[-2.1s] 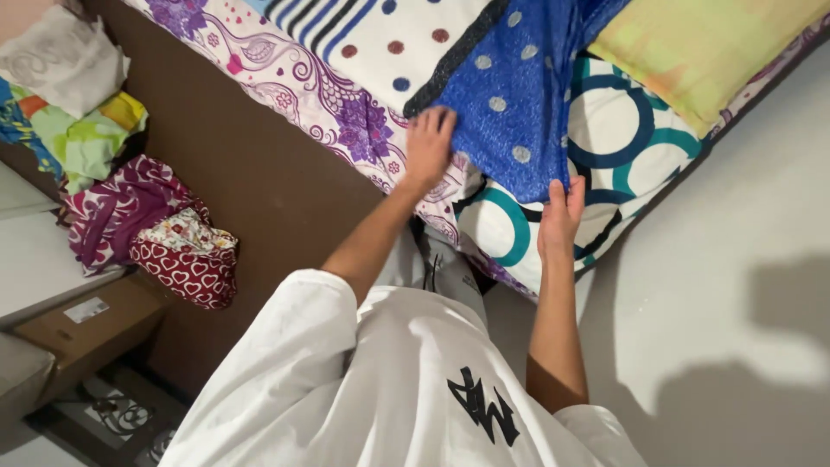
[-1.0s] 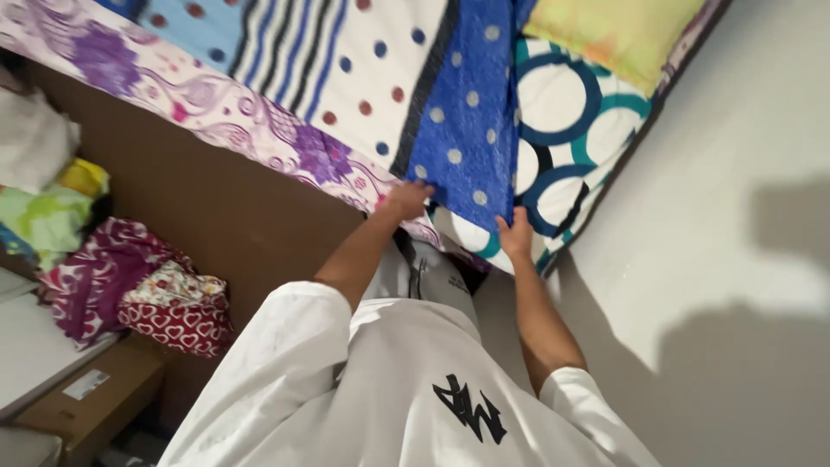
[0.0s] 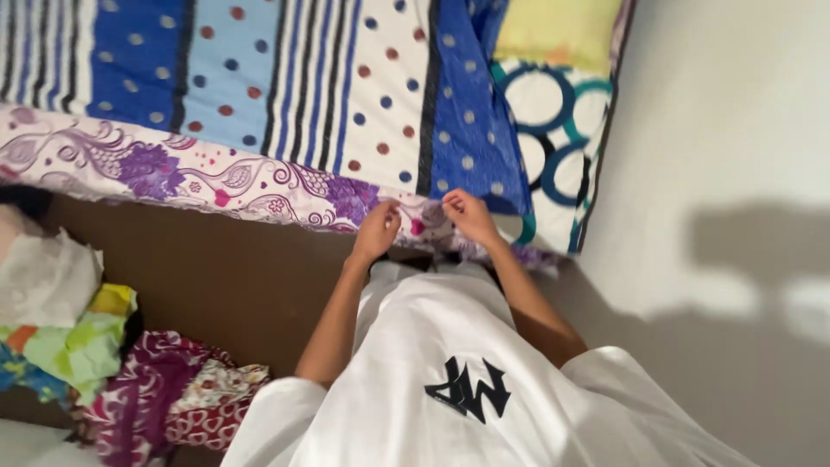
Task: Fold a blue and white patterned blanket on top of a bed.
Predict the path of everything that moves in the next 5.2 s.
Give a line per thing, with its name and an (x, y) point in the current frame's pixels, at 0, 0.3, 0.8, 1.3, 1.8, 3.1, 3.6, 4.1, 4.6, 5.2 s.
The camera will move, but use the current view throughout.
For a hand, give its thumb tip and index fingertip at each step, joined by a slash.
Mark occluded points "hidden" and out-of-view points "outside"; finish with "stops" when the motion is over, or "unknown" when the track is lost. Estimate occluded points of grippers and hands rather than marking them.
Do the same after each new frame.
left hand: (400, 217)/(398, 205) (440, 205)/(441, 194) (513, 211)/(512, 200) (417, 221)/(411, 211) (156, 289)/(152, 284) outside outside outside outside outside
right hand: (444, 206)/(444, 201) (482, 211)/(483, 207) (551, 181)/(550, 179) (426, 200)/(423, 196) (219, 234)/(215, 235) outside outside outside outside outside

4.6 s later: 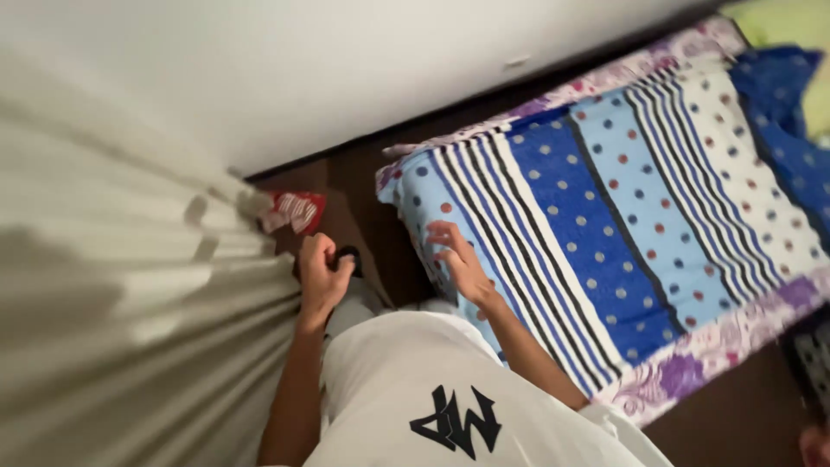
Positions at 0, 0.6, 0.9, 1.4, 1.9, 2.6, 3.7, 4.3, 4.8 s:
blue and white patterned blanket: (629, 214) (629, 214) (629, 214) (629, 214) (629, 214) (629, 214) (629, 214) (641, 215) (687, 188)
left hand: (347, 252)/(333, 253) (367, 119)/(370, 109) (401, 81)/(408, 48) (431, 13)/outside (574, 9)/outside (650, 48)/(662, 51) (743, 28)/(746, 33) (775, 74)/(789, 68) (806, 5)/(805, 5)
right hand: (449, 251)/(436, 224) (425, 116)/(424, 101) (452, 72)/(449, 63) (449, 38)/(460, 30) (528, 34)/(558, 31) (636, 80)/(648, 87) (776, 32)/(775, 36) (798, 41)/(794, 43) (824, 22)/(820, 25)

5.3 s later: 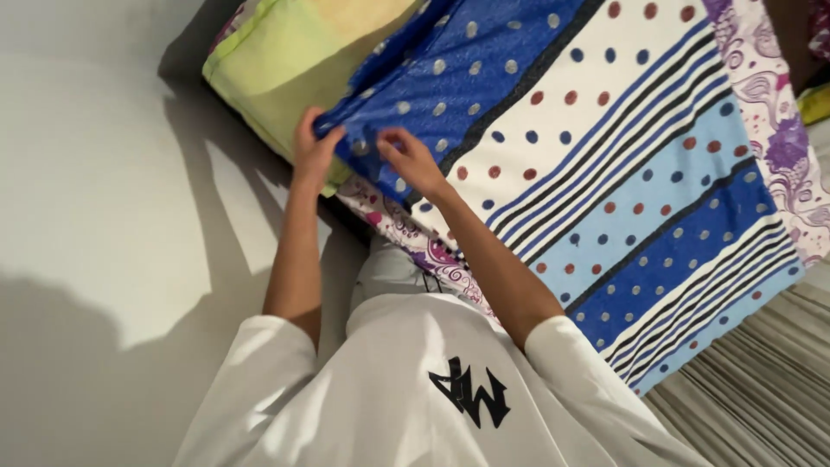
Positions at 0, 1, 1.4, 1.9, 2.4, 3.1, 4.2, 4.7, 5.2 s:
blue and white patterned blanket: (597, 182) (638, 204) (667, 229) (661, 241) (706, 274) (654, 287) (680, 366) (689, 379) (697, 394)
left hand: (340, 127)/(329, 118) (387, 133)/(403, 97) (453, 128)/(485, 122) (495, 113)/(511, 116) (564, 218)/(587, 205) (575, 202)/(563, 202) (712, 285)/(718, 271) (655, 322)/(628, 317) (665, 321)/(652, 311)
right hand: (380, 147)/(378, 137) (406, 152)/(414, 129) (469, 175)/(477, 152) (533, 206)/(537, 193) (601, 232)/(613, 211) (573, 278)/(580, 267) (660, 423)/(663, 422) (668, 437)/(680, 437) (649, 453)/(662, 452)

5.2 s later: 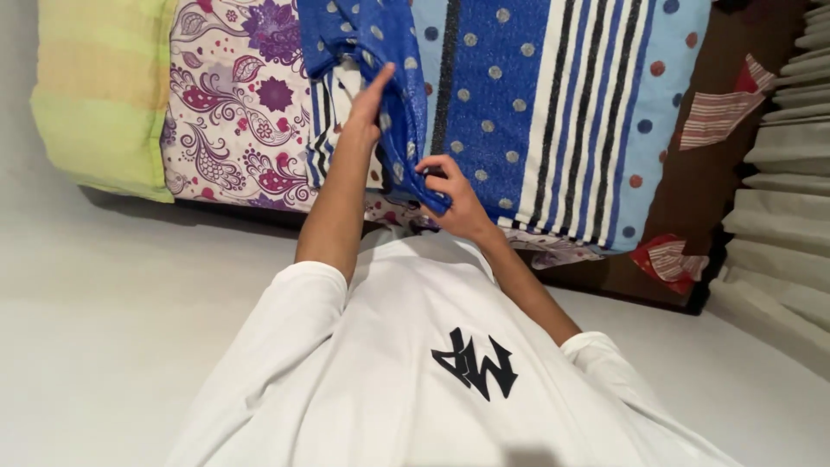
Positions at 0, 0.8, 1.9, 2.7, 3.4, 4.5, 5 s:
blue and white patterned blanket: (486, 104) (471, 97) (448, 91) (601, 79) (535, 125) (491, 32) outside
left hand: (387, 65)/(401, 70) (409, 81)/(391, 75) (405, 15)/(404, 9) (655, 111)/(654, 97) (588, 164)/(595, 139) (430, 136)/(424, 124) (408, 125)/(407, 106)
right hand: (422, 206)/(426, 192) (454, 195)/(460, 186) (478, 180)/(485, 174) (626, 262)/(627, 267) (611, 246)/(638, 255) (407, 86)/(410, 83) (441, 1)/outside

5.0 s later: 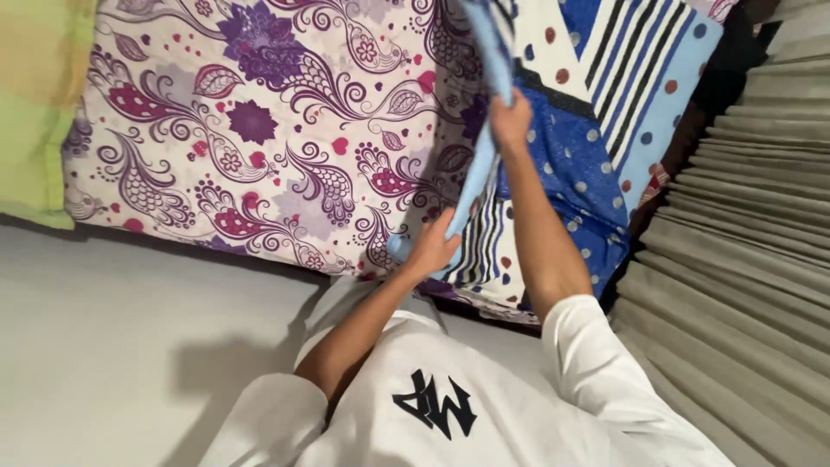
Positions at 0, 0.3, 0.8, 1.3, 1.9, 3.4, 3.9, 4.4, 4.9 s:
blue and white patterned blanket: (571, 136) (581, 148) (515, 126) (468, 117) (453, 102) (433, 90) (444, 109) (448, 127) (448, 127)
left hand: (459, 237)/(458, 214) (478, 252)/(485, 216) (368, 221)/(367, 196) (308, 218)/(305, 213) (271, 178)/(270, 175) unknown
right hand: (494, 100)/(506, 92) (555, 67)/(546, 59) outside (391, 77)/(399, 65) (323, 31)/(329, 20) outside (351, 125)/(347, 129) (409, 216)/(411, 208) (445, 233)/(445, 225)

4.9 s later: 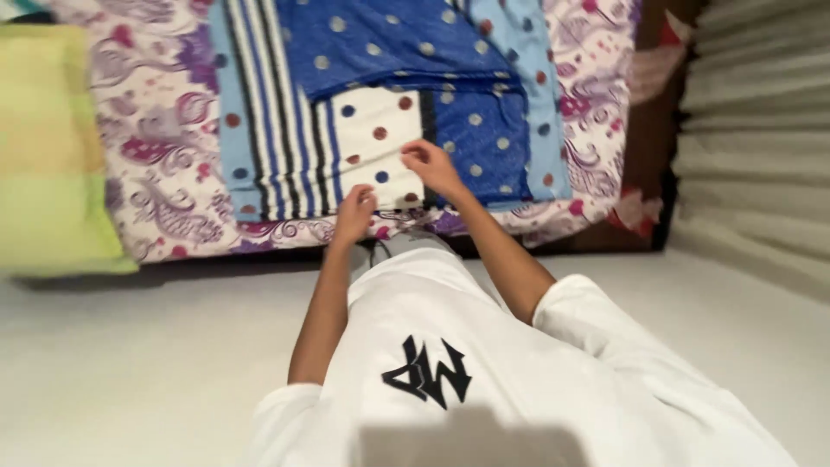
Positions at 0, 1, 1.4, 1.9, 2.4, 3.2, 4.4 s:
blue and white patterned blanket: (389, 71) (389, 71) (389, 71) (389, 71) (389, 71) (389, 71) (499, 133)
left hand: (372, 198)/(372, 188) (370, 175)/(370, 166) (421, 173)/(425, 168) (513, 160)/(515, 153) (530, 189)/(531, 186) (532, 186)/(533, 184) (524, 169)/(518, 178)
right hand: (405, 158)/(404, 151) (490, 164)/(487, 158) (467, 181)/(464, 175) (569, 164)/(562, 163) (595, 140)/(589, 138) (569, 142)/(563, 143) (568, 157)/(563, 160)

